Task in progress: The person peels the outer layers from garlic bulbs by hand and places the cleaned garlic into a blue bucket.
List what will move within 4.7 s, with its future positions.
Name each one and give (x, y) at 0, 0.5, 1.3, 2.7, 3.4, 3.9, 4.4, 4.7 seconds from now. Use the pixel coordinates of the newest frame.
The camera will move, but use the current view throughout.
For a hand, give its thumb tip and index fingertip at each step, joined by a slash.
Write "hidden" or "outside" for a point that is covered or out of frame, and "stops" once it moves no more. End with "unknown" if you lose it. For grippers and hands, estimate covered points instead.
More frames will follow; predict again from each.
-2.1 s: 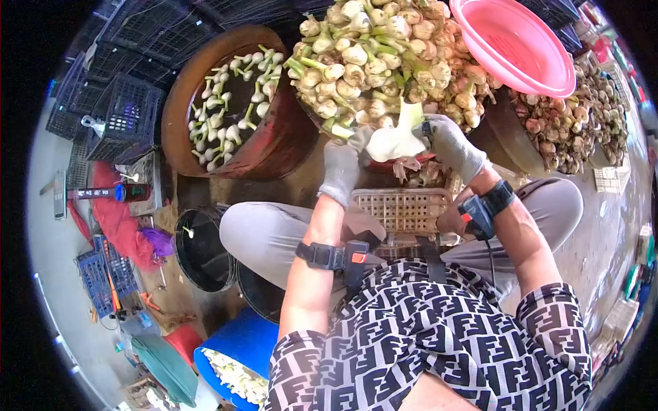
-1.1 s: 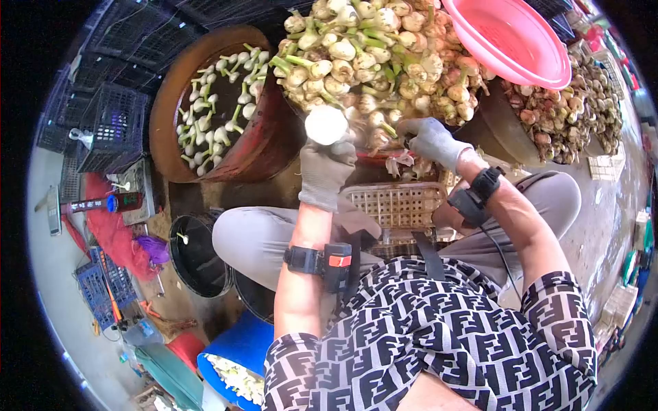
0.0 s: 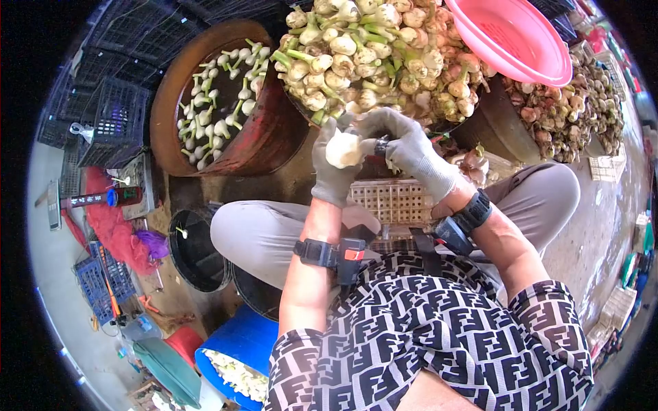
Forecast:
small black-handled knife: (380, 147) (371, 155) (376, 148) (388, 156) (402, 177) (380, 169) (379, 161) hidden
large white garlic bulb: (343, 150) (354, 151) (347, 149) (361, 157) (342, 139) (356, 141) (358, 151) (210, 78)
left hand: (326, 123)/(349, 120) (335, 125)/(351, 123) (327, 123)/(344, 123) (343, 128)/(359, 132) (328, 135)/(340, 126) (335, 130)/(350, 123) (337, 137)/(348, 133) (202, 100)/(220, 89)
right hand: (364, 145)/(366, 134) (364, 153)/(362, 146) (366, 145)/(367, 133) (380, 155)/(381, 146) (390, 176)/(393, 169) (368, 161)/(369, 151) (378, 160)/(372, 150) (417, 152)/(410, 147)

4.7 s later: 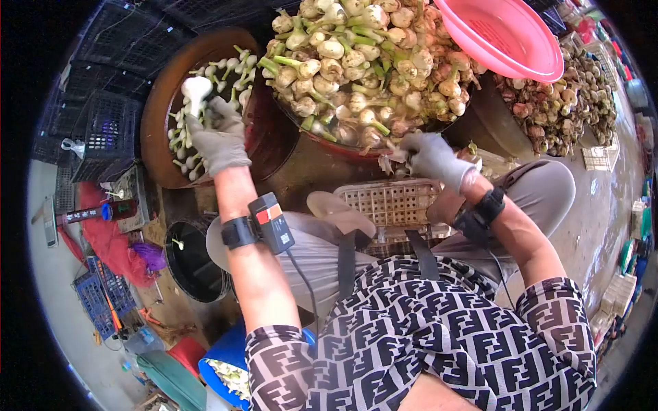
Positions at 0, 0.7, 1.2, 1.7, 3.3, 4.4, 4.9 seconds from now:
large garlic bulb with stalk: hidden (374, 130) (396, 138) (417, 142) (413, 137) hidden hidden
left hand: (189, 113)/(207, 100) (371, 144)/(350, 98) (412, 154)/(393, 117) (397, 141)/(409, 135) (377, 123)/(385, 115) (315, 117)/(330, 113) (403, 146)/(389, 113)
right hand: (409, 156)/(402, 150) (399, 127)/(392, 117) (416, 129)/(412, 130) (452, 146)/(440, 131) (498, 139)/(495, 136) (396, 143)/(398, 144) (415, 124)/(407, 114)

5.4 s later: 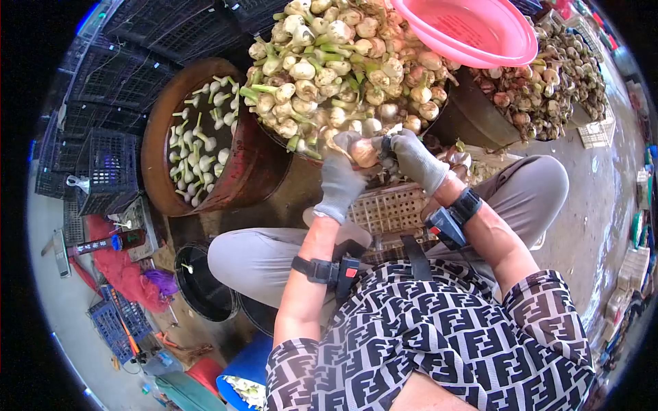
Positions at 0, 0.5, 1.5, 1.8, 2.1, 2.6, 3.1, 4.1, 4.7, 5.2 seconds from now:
small black-handled knife: (385, 145) hidden hidden (384, 153) (384, 164) hidden hidden hidden (384, 153) (387, 152)
pinkish garlic bulb: (363, 152) (356, 148) (333, 146) (363, 158) (367, 161) (288, 122) hidden hidden hidden hidden
garlic bulb with green stalk: hidden hidden hidden hidden hidden hidden hidden (364, 151) (348, 155) (336, 150)
left hand: (374, 163)/(360, 139) (338, 139)/(353, 142) (317, 141)/(319, 137) (364, 151)/(357, 149) (371, 161)/(369, 157) (263, 134)/(266, 126) (296, 138)/(308, 127) (384, 165)/(358, 133) (346, 149)/(347, 137) (314, 139)/(342, 142)
right hand: (376, 140)/(375, 149) (381, 151)/(376, 137) (456, 146)/(456, 142) (384, 150)/(380, 141) (385, 165)/(388, 153) (420, 171)/(420, 165) (380, 137)/(373, 130) (367, 141)/(373, 137) (381, 151)/(374, 149) (372, 156)/(364, 148)

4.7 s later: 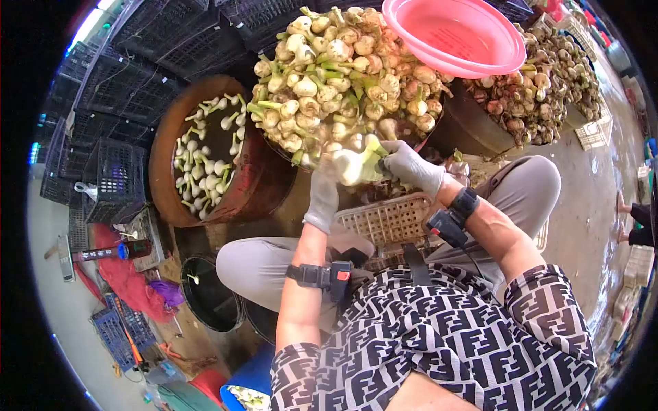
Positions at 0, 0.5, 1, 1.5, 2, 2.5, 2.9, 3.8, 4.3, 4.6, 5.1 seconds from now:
small black-handled knife: (382, 163) (385, 162) (423, 135) hidden hidden hidden hidden (385, 137) (377, 151) (379, 158) (375, 160)
garlic bulb with green stalk: (349, 165) (338, 161) (338, 156) (369, 167) (355, 159) (348, 155) (213, 128) hidden hidden hidden hidden
garlic bulb with green stalk: hidden hidden hidden hidden hidden hidden hidden (357, 145) (359, 158) (360, 166) (359, 167)
left hand: (347, 160)/(348, 149) (317, 151)/(343, 154) (323, 152)/(322, 148) (372, 161)/(361, 157) (327, 160)/(331, 151) (340, 160)/(347, 154) (223, 139)/(236, 129) (375, 157)/(350, 126) (376, 167)/(356, 140) (343, 154)/(363, 154) (334, 150)/(349, 148)
right hand: (379, 161)/(373, 159) (371, 166)/(363, 159) (419, 145)/(412, 141) (385, 162)/(383, 155) (420, 173)/(426, 170) (370, 158)/(366, 158) (404, 124)/(403, 128) (375, 127)/(372, 128) (368, 149)/(369, 150) (369, 156)/(367, 155) (363, 154)/(364, 157)

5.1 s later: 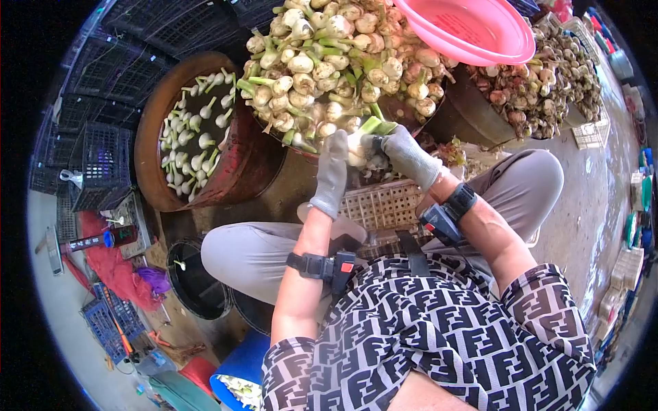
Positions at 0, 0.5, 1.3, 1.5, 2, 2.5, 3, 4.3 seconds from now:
garlic bulb with green stalk: (357, 149) (356, 150) (345, 144) (351, 157) (261, 109) hidden hidden hidden
garlic bulb with green stalk: hidden hidden hidden hidden hidden hidden (364, 142) (353, 155)
left hand: (331, 130)/(347, 128) (331, 133)/(359, 140) (338, 130)/(329, 133) (350, 138)/(343, 136) (239, 124)/(235, 113) (311, 135)/(308, 127) (377, 150)/(355, 118) (343, 141)/(339, 141)
right hand: (362, 136)/(363, 139) (367, 141)/(363, 138) (378, 142)/(369, 141) (388, 130)/(381, 132) (465, 139)/(467, 138) (375, 117)/(381, 114) (369, 125)/(371, 128) (369, 154)/(366, 150)

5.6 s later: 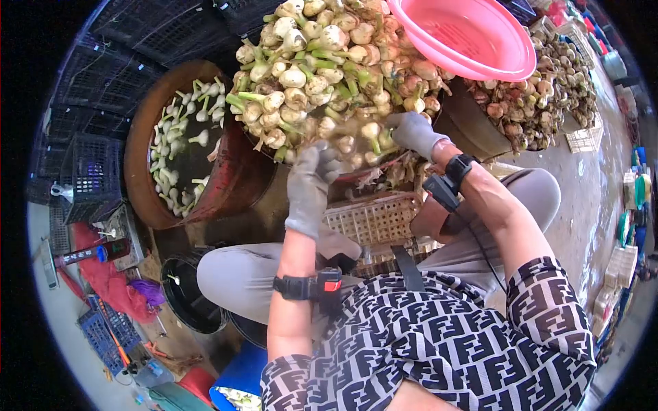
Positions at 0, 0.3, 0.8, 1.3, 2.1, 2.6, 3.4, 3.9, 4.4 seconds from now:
small black-handled knife: hidden hidden hidden (369, 162) (384, 170) (394, 151) (378, 168) (376, 165) hidden
garlic bulb with green stalk: hidden hidden (346, 145) (352, 171) (340, 176) (349, 181) (338, 166) (355, 175) (325, 155)
left hand: (311, 150)/(322, 145) (344, 162)/(352, 157) (347, 168)/(336, 154) (362, 184)/(348, 153) (320, 161)/(344, 167) (337, 169)/(340, 166) (323, 162)/(324, 155) (343, 171)/(341, 163) (303, 155)/(318, 145)
right hand: (394, 132)/(389, 129) (399, 131)/(393, 124) (376, 139)/(371, 134) (357, 156)/(360, 159) (367, 182)/(362, 172) (378, 176)/(377, 166) (382, 166)/(378, 155) (376, 168)/(381, 156) (348, 163)/(343, 168)

